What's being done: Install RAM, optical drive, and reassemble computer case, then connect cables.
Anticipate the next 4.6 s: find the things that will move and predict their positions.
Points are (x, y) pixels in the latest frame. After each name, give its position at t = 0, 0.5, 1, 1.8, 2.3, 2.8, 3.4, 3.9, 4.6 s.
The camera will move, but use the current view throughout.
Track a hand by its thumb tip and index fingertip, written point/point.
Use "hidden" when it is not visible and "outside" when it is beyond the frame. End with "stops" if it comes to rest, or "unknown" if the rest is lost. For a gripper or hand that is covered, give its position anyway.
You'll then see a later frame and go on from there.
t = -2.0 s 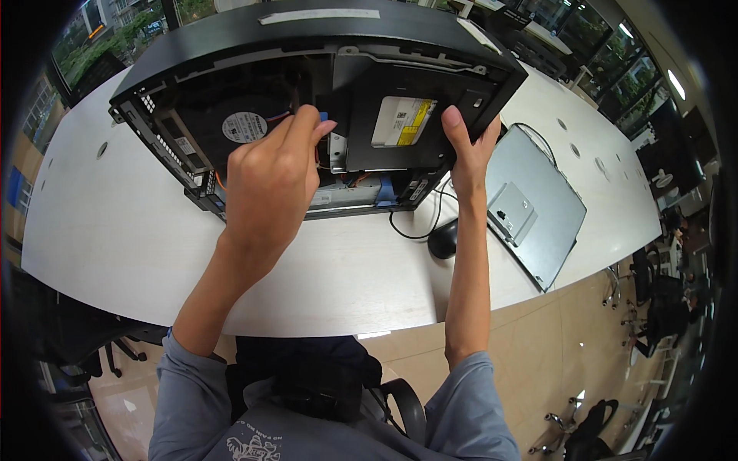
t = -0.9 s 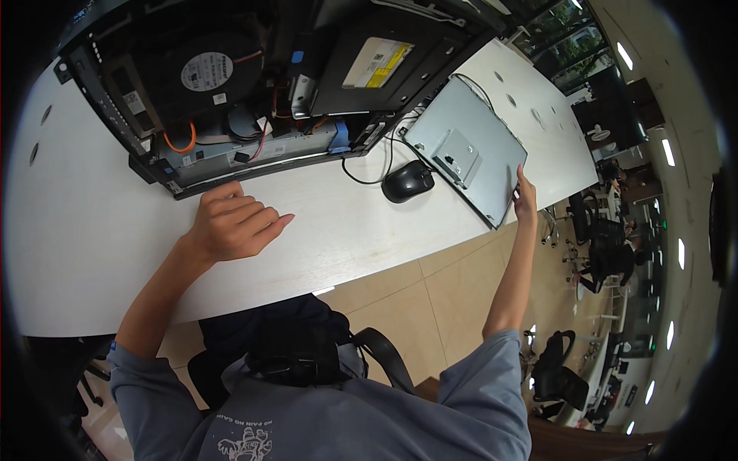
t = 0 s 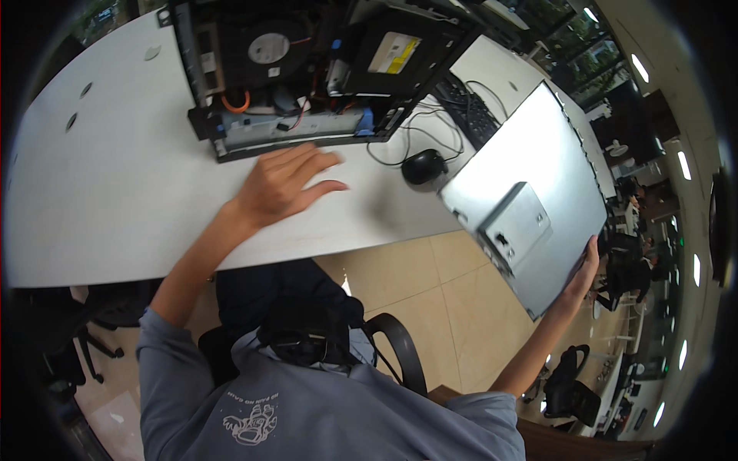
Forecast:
computer side panel, black outside and silver inside: (530, 202) (423, 249) (358, 223) (308, 116) (309, 114) (301, 125) (285, 128) (301, 127) (312, 140)
left hand: (341, 192)/(334, 167) (369, 277)/(379, 273) (257, 210)/(251, 201) (236, 108)/(181, 89) (227, 103)/(185, 99) (220, 125)/(186, 110) (217, 117)/(184, 105) (211, 125)/(185, 113) (200, 138)/(176, 136)
right hand: (595, 234)/(584, 225) (533, 215)/(514, 210) (529, 175)/(480, 178) (451, 74)/(451, 66) (456, 75)/(460, 86) (464, 98)/(466, 89) (457, 86)/(461, 84) (454, 98)/(475, 105) (454, 112)/(471, 113)

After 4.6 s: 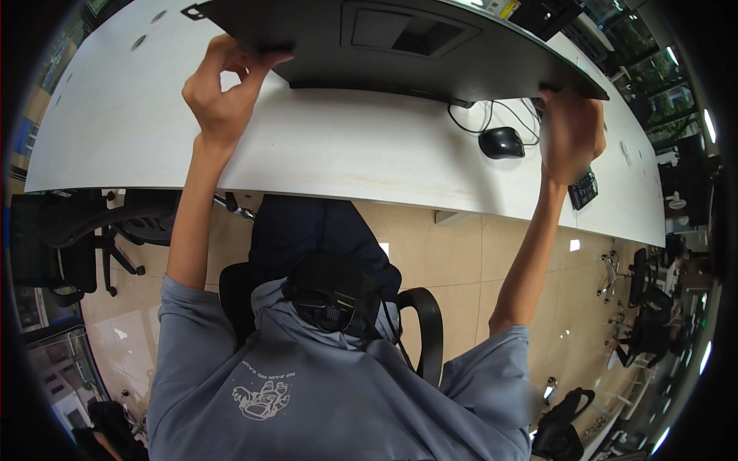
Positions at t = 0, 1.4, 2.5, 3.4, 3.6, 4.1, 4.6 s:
computer side panel, black outside and silver inside: (404, 52) (404, 6) (394, 27) (397, 29) (398, 25) (398, 33) (396, 26)
left hand: (277, 51)/(252, 42) outside (237, 39)/(229, 43) (255, 46)/(249, 48) (258, 45)/(247, 45) (247, 53)/(244, 55) (244, 58)/(241, 57)
right hand: (544, 85)/(560, 91) (540, 27)/(549, 12) (530, 63)/(524, 64) (543, 74)/(504, 84) (543, 74)/(506, 84) (541, 70)/(505, 77) (514, 104)/(530, 93)

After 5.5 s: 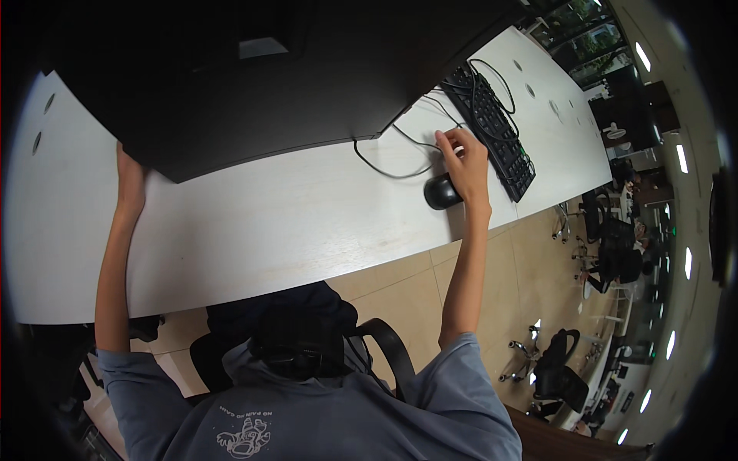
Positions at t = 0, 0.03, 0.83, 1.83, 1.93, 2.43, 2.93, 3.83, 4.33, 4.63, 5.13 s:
computer side panel, black outside and silver inside: (274, 75) (274, 75) (307, 53) (290, 44) (276, 47) (253, 55) (259, 48) stops
black desktop computer case: (274, 63) (274, 63) (298, 40) (289, 34) (271, 39) (242, 46) (252, 29) stops
thick black power cable: (484, 104) (484, 104) (484, 104) (484, 104) (484, 104) (484, 104) (456, 71) (445, 69) (363, 30) (354, 94) (304, 126)
black wired mouse: (444, 190) (445, 189) (427, 187) (427, 187) (427, 187) (492, 200) (498, 204) (497, 211) stops
left hand: (131, 128)/(138, 121) (126, 129)/(140, 119) (208, 158)/(174, 92) (181, 185)/(151, 103) (137, 162)/(145, 111) (114, 163)/(131, 154) (111, 164)/(129, 155) (134, 142)/(145, 136) (143, 118)/(163, 132) (142, 114)/(164, 122) (144, 97)/(174, 111)
right hand: (440, 135)/(445, 144) (445, 132)/(449, 138) (454, 33)/(446, 16) (439, 17)/(405, 1) (439, 31)/(409, 8) (432, 76)/(449, 65) (482, 84)/(500, 86) (509, 85)/(510, 75) (406, 88)/(423, 81) (341, 168)/(338, 175) (303, 242)/(296, 232)

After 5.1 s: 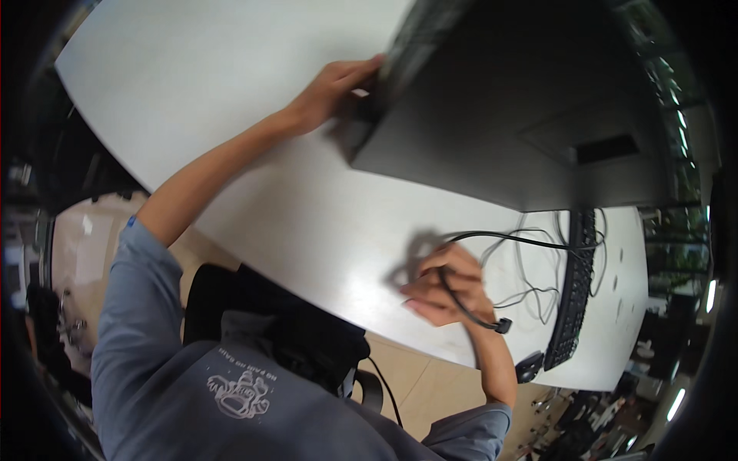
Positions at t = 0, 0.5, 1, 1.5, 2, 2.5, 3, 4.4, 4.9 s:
thick black power cable: (502, 235) (378, 232) (256, 226) (323, 216) (185, 202) (242, 193) (242, 211) (263, 209) (270, 214)
left hand: (380, 56)/(384, 90) (389, 69)/(385, 86) (304, 199)/(298, 179) (306, 295)/(293, 287) (259, 70)/(265, 63) (323, 83)/(314, 95) (336, 95)/(318, 124) (339, 121)/(336, 98) (337, 123)/(325, 104)
right hand: (406, 300)/(410, 290) (297, 289)/(311, 278) (253, 214)/(275, 235) (264, 239)/(273, 229) (278, 224)/(283, 221) unknown

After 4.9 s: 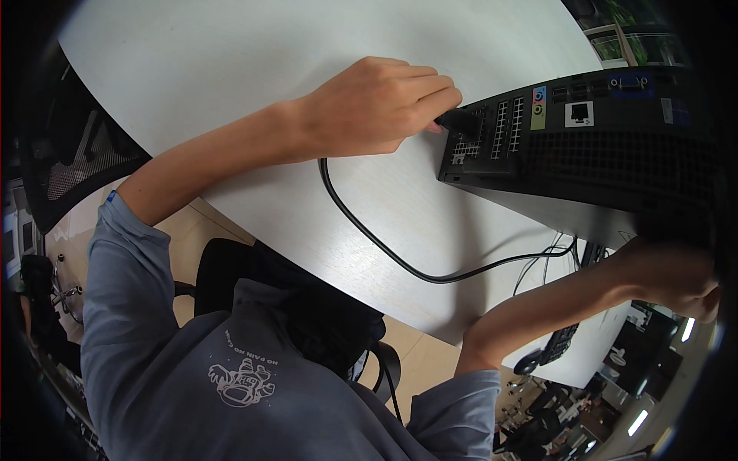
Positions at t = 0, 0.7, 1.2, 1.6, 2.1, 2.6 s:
left hand: (433, 129)/(430, 107) (433, 132)/(429, 108) (444, 108)/(435, 93) outside (497, 34)/(479, 57) (443, 125)/(401, 105)

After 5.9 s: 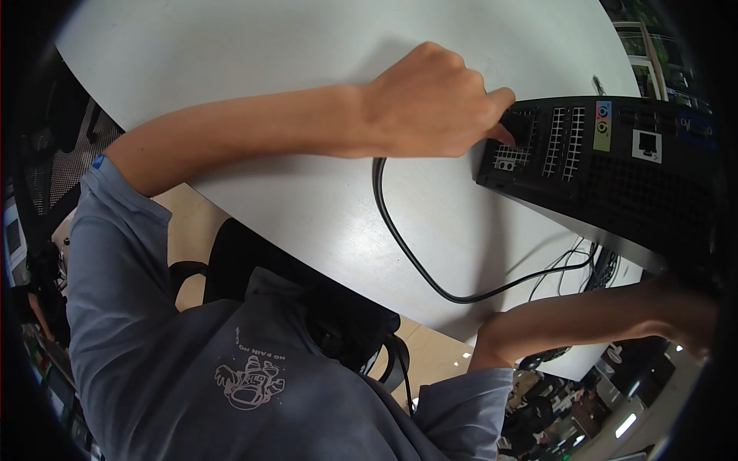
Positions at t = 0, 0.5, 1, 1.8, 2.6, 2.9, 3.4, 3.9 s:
computer side panel, black outside and silver inside: (605, 239) (605, 239) (605, 239) (605, 239) (626, 236) (620, 244) hidden hidden
black desktop computer case: (617, 179) (617, 179) (617, 179) (617, 179) (652, 221) (660, 227) (650, 225) (684, 251)
thick black power cable: (438, 288) (437, 281) (434, 282) (446, 303) stops
left hand: (487, 134)/(468, 103) (482, 133)/(468, 105) (488, 142)/(470, 111) (530, 60)/(501, 53) unknown

